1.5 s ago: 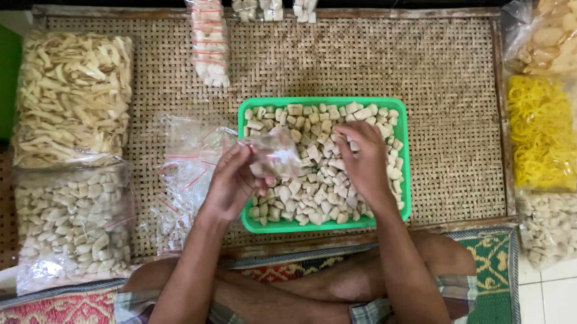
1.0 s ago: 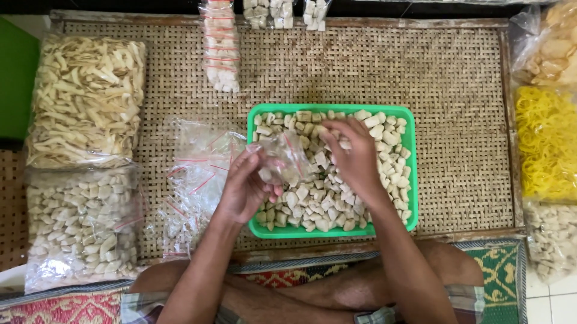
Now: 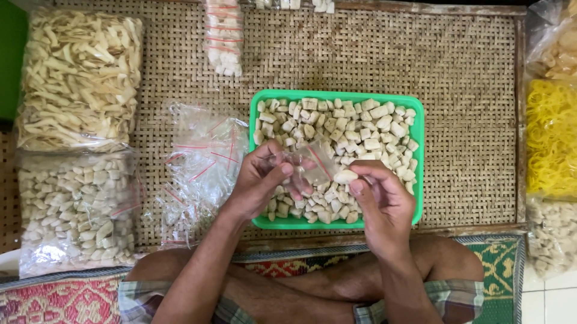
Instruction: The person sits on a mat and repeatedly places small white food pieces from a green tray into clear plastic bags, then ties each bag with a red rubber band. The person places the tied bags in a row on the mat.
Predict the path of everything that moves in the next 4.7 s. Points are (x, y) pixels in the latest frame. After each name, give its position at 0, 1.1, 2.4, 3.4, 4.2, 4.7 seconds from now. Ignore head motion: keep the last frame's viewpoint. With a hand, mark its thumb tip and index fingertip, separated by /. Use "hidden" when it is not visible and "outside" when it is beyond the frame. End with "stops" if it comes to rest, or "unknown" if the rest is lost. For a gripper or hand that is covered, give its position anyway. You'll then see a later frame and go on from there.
small clear zip bag: (309, 165) (317, 182) (321, 183) (324, 183) (325, 192) (321, 194)
small white food piece: (344, 176) (323, 175) (316, 180) (315, 182) (314, 185) (307, 191)
left hand: (292, 164)/(284, 168) (317, 177)/(324, 161) (324, 192)/(324, 158) (315, 175)/(325, 156) (311, 181)/(330, 157) (313, 176)/(330, 172)
right hand: (356, 183)/(354, 170) (335, 179)/(331, 172) (340, 199)/(326, 194) (339, 198)/(321, 196) (343, 200)/(324, 195) (336, 200)/(328, 204)

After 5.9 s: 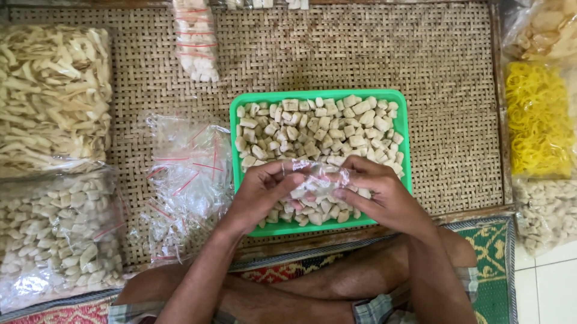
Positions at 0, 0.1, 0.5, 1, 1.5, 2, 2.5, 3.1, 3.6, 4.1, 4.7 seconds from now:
small clear zip bag: (316, 180) (313, 180) (302, 170) (276, 156) (279, 154) (286, 159) (291, 162) (291, 164) (291, 162) (295, 164) (300, 161)
small white food piece: (298, 191) (293, 189) (276, 179) (255, 167) (258, 166) (262, 165) (269, 167) (267, 166) (271, 164) (269, 169) hidden
small white food piece: hidden hidden hidden hidden hidden (321, 165) (323, 165) (307, 158) (305, 163) (307, 160) (307, 159)
left hand: (297, 182)/(304, 170) (292, 175)/(301, 167) (277, 161)/(286, 156) (242, 148)/(258, 146) (244, 146)/(260, 145) (250, 148)/(269, 147) (259, 152)/(273, 150) (289, 168)/(285, 152) (294, 167)/(289, 155) (291, 163)/(291, 157) (282, 160)/(301, 176)
right hand: (336, 192)/(324, 187) (336, 190)/(324, 183) (316, 176)/(318, 162) (339, 175)/(330, 166) (333, 181)/(327, 176) (329, 168)/(324, 165) (334, 167)/(330, 159) (321, 158)/(317, 152) (303, 182)/(308, 156) (317, 171)/(318, 163) (316, 168)/(321, 160)

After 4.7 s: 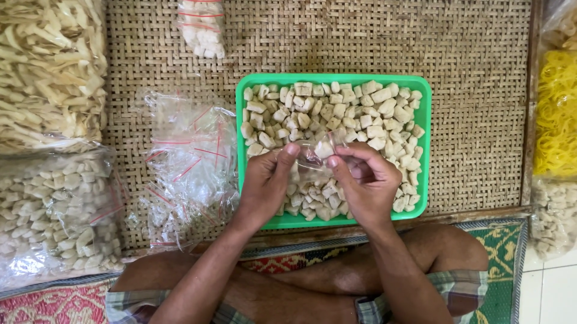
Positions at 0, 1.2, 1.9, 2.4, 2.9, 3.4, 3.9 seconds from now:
small clear zip bag: (316, 151) (322, 153) (311, 160) (310, 179) (312, 187) (312, 190) (325, 175)
small white food piece: hidden (295, 164) (292, 165) (297, 182) (303, 202) (295, 206) hidden
small white food piece: (324, 148) (331, 153) (310, 160) (312, 172) (313, 187) (304, 194) (305, 172)
left hand: (297, 149)/(316, 168) (313, 166)/(317, 150) (312, 169)/(301, 159) (309, 168)/(312, 166) (316, 169)/(325, 172) (313, 173)/(321, 174) (310, 182)/(314, 146)
right hand: (332, 159)/(338, 150) (333, 160)/(338, 155) (317, 178)/(319, 162) (326, 184)/(314, 172) (331, 192)/(318, 180) (313, 202)/(306, 186) (327, 184)/(329, 177)

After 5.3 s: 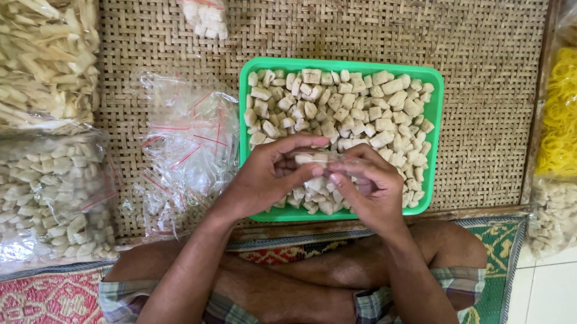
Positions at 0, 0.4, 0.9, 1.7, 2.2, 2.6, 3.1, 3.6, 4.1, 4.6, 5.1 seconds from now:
small clear zip bag: (323, 169) (322, 168) (337, 156) (331, 164) (336, 162) (334, 149) (323, 149) (314, 166) (314, 175) (305, 169) (285, 160)
small white food piece: (315, 184) (311, 180) (322, 161) (312, 179) (311, 175) (307, 164) (295, 159) hidden hidden hidden (265, 170)
small white food piece: (305, 158) (302, 154) (312, 151) (312, 151) (316, 148) (307, 136) (293, 138) (285, 151) (289, 158) (272, 152) (254, 141)
left hand: (318, 174)/(323, 145) (314, 166)/(320, 138) (314, 173)/(310, 107) (309, 163)/(321, 138) (312, 151)/(325, 131) (307, 142)/(312, 128) (282, 129)/(299, 124) (295, 146)/(304, 134) (304, 175)/(311, 152) (294, 162)/(298, 143) (266, 146)/(281, 131)
right hand: (335, 175)/(333, 165) (329, 180)/(329, 165) (331, 169)/(336, 160) (327, 177)/(328, 167) (337, 182)/(322, 166) (345, 167)/(334, 162) (377, 174)/(352, 150) (341, 181)/(332, 164) (329, 185)/(327, 164) (335, 184)/(337, 183) (330, 110)/(329, 109)

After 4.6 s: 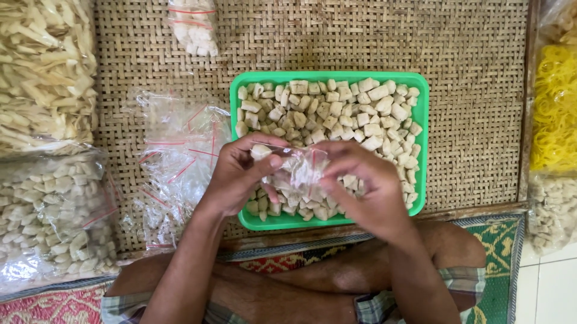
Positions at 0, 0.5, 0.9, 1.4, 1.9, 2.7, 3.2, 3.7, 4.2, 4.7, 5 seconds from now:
small clear zip bag: (293, 167) (275, 159) (279, 155) (285, 155) (288, 149) (295, 145) (300, 145) (259, 122) (273, 126) (292, 134) (304, 142)
small white food piece: (261, 152) (245, 143) (246, 139) (257, 145) (258, 147) (268, 140) (277, 141) (229, 117) (243, 122) (264, 130) (272, 135)
small white food piece: hidden hidden (329, 149) (314, 158) (310, 150) (295, 139) (295, 138) (249, 111) (265, 117) (285, 127) (294, 134)
small white food piece: hidden hidden hidden hidden hidden hidden hidden hidden (314, 141) (341, 149) (338, 139)
left hand: (282, 161)/(287, 143) (255, 147)/(270, 132) (259, 145)/(274, 131) (278, 151)/(286, 135) (288, 160)/(283, 130) (283, 150)/(283, 116) (291, 156)/(293, 117) (249, 122)/(252, 98) (264, 132)/(265, 102) (284, 142)/(286, 116) (290, 149)/(294, 123)
right hand: (322, 179)/(323, 178) (318, 111)/(317, 110) (334, 158)/(338, 151) (321, 164)/(320, 155) (317, 156)/(321, 149) (314, 147)/(307, 136) (311, 148)/(307, 139) (347, 145)/(344, 129) (315, 147)/(313, 140) (348, 158)/(358, 143) (342, 153)/(351, 144)

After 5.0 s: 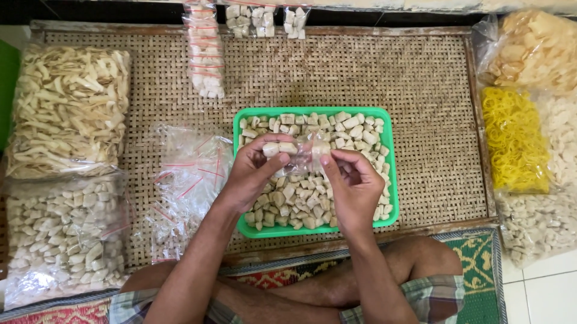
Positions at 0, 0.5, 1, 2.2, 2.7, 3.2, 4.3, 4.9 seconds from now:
small clear zip bag: (296, 153) (294, 156) (302, 160) (305, 169) (307, 175) (310, 174) (319, 187) (320, 188)
small white food piece: (270, 149) (274, 152) (280, 156) (282, 168) (288, 170) (290, 171) (299, 184) (303, 185)
small white food piece: (288, 148) (290, 150) (296, 153) (297, 162) (302, 165) (305, 166) (313, 181) (316, 182)
small white food piece: (321, 148) (309, 154) (313, 161) (310, 172) hidden hidden (327, 198) (321, 193)
left hand: (285, 158)/(287, 140) (291, 161)/(290, 141) (295, 167)/(295, 150) (301, 173)/(304, 145) (302, 179)/(305, 151) (312, 182)/(313, 143) (316, 203)/(320, 161) (321, 206)/(324, 167)
right hand: (325, 159)/(330, 152) (313, 159)/(318, 152) (318, 165)/(324, 160) (316, 185)/(318, 177) (323, 188)/(317, 166) (325, 187)/(322, 174) (342, 202)/(334, 195) (333, 201)/(334, 198)

